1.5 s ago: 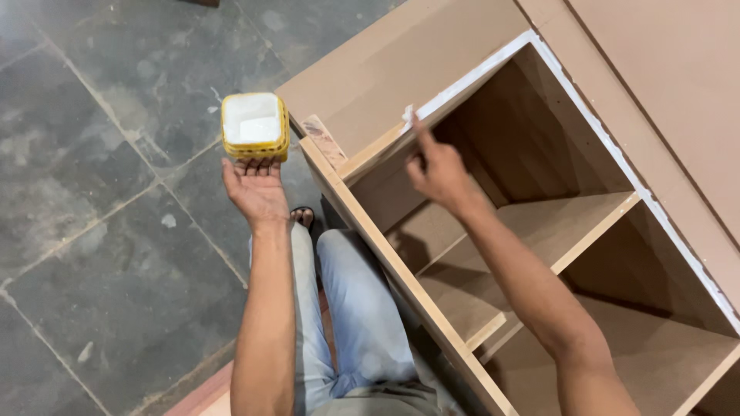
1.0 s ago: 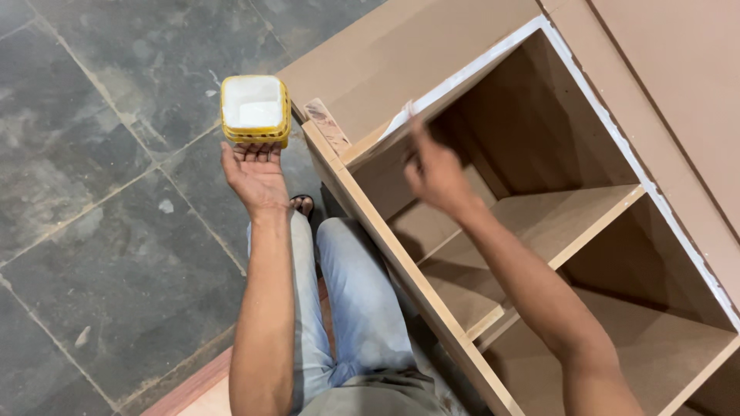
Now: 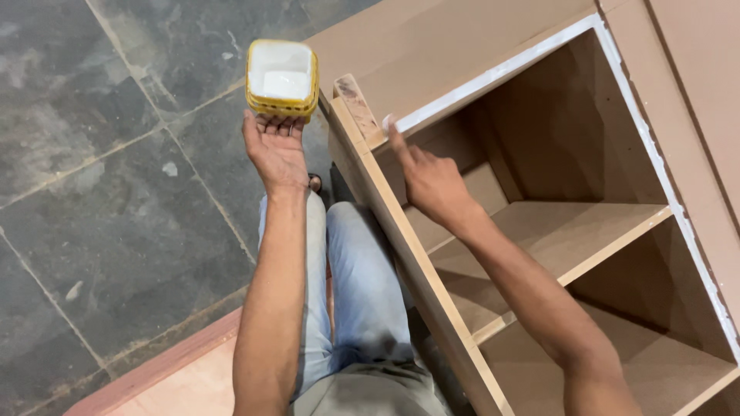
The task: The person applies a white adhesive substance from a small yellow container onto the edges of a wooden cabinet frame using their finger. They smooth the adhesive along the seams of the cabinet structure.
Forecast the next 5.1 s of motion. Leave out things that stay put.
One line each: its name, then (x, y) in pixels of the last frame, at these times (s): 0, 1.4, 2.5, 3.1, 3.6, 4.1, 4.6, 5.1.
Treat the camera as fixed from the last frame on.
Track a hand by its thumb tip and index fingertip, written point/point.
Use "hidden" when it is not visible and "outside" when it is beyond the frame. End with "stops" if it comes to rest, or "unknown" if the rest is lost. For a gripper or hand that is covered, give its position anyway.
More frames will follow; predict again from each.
small yellow adhesive container: (282, 79) (299, 93) (222, 76) (219, 55) (226, 67) (224, 64) (227, 69) outside
left hand: (243, 115)/(269, 108) (282, 141)/(278, 114) (213, 122)/(205, 110) (180, 82)/(195, 85) (191, 90)/(203, 92) (189, 86)/(201, 92) (193, 90)/(203, 96) (139, 50)/(116, 32)
right hand: (411, 176)/(389, 120) (551, 75)/(596, 22) (321, 193)/(323, 135) (310, 168)/(351, 109) (308, 154)/(326, 100) (300, 167)/(310, 114) (301, 165)/(321, 114) (196, 137)/(217, 20)

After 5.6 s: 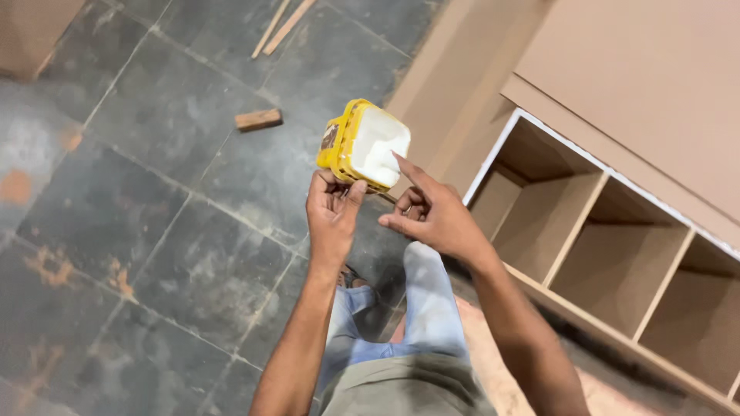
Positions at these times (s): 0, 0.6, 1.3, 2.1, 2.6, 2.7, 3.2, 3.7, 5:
small yellow adhesive container: (364, 146) (435, 154) (438, 143) stops
left hand: (362, 184)/(351, 176) (406, 149)/(416, 148) (413, 136)/(422, 142) stops
right hand: (388, 226)/(396, 157) (459, 237)/(492, 210) (467, 218)/(493, 195) (444, 216)/(476, 192) (439, 212)/(469, 187) (440, 212)/(471, 188) (443, 229)/(480, 210) (435, 226)/(465, 202) (432, 222)/(460, 197)

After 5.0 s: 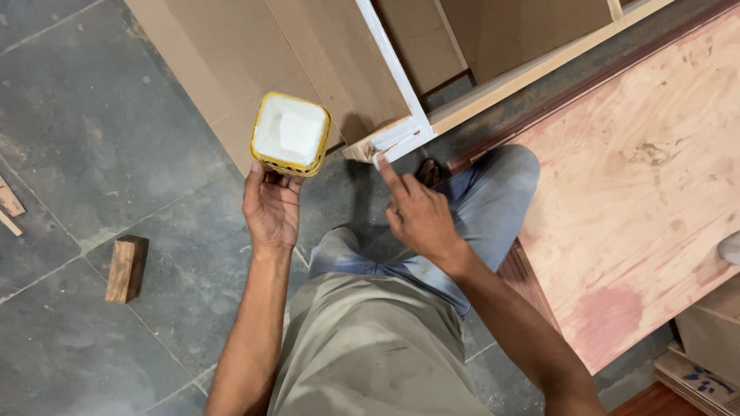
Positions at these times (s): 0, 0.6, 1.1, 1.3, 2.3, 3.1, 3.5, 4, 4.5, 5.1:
small yellow adhesive container: (290, 134) (284, 134) (281, 119) (309, 93) hidden hidden outside outside outside outside
left hand: (254, 166)/(272, 152) (248, 165)/(263, 151) (244, 159)/(257, 138) (290, 142)/(284, 121) unknown
right hand: (394, 205)/(385, 154) (431, 180)/(435, 129) (442, 185)/(448, 132) (507, 165)/(531, 110) unknown

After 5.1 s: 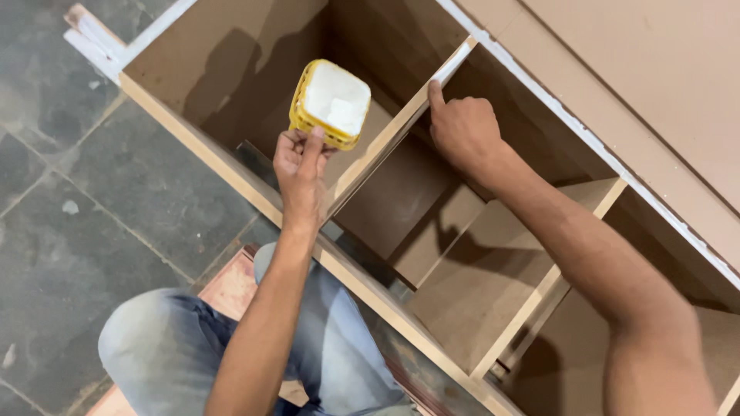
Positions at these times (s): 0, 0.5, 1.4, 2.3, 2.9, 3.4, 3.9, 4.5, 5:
small yellow adhesive container: (331, 104) (332, 105) (333, 101) (335, 114) (308, 108) (312, 102) (314, 102) (317, 103) (299, 107)
left hand: (314, 127)/(312, 128) (312, 132)/(308, 134) (317, 126)/(312, 129) (314, 140)/(312, 139) (281, 135)/(285, 131) (291, 130)/(292, 130) (291, 137)/(293, 135) (294, 135)/(295, 133) (283, 141)/(282, 131)
right hand: (448, 118)/(436, 76) (459, 96)/(459, 38) (469, 77)/(465, 20) (438, 157)/(430, 96) (416, 154)/(402, 92) (410, 174)/(394, 120) (415, 185)/(386, 139) (447, 120)/(449, 53) (387, 216)/(363, 169)

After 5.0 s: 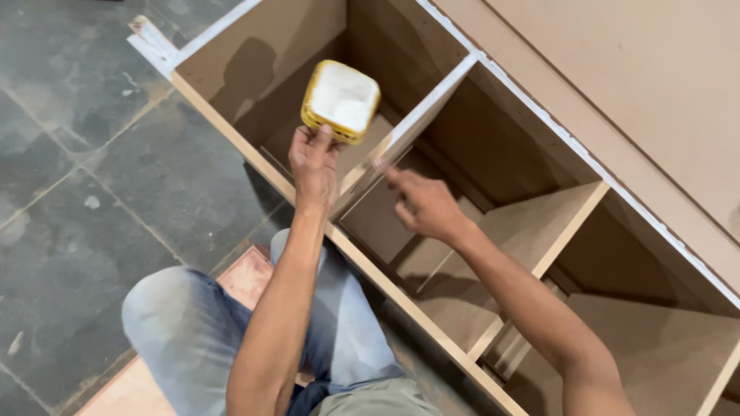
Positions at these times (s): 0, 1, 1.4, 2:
small yellow adhesive container: (340, 102) (336, 113) (310, 117) (299, 94)
left hand: (326, 125)/(323, 121) (322, 151)/(317, 150) (281, 144)/(285, 144) (268, 126)/(275, 127)
right hand: (400, 194)/(386, 149) (399, 219)/(389, 167) (392, 199)/(412, 146) (375, 206)/(365, 167)

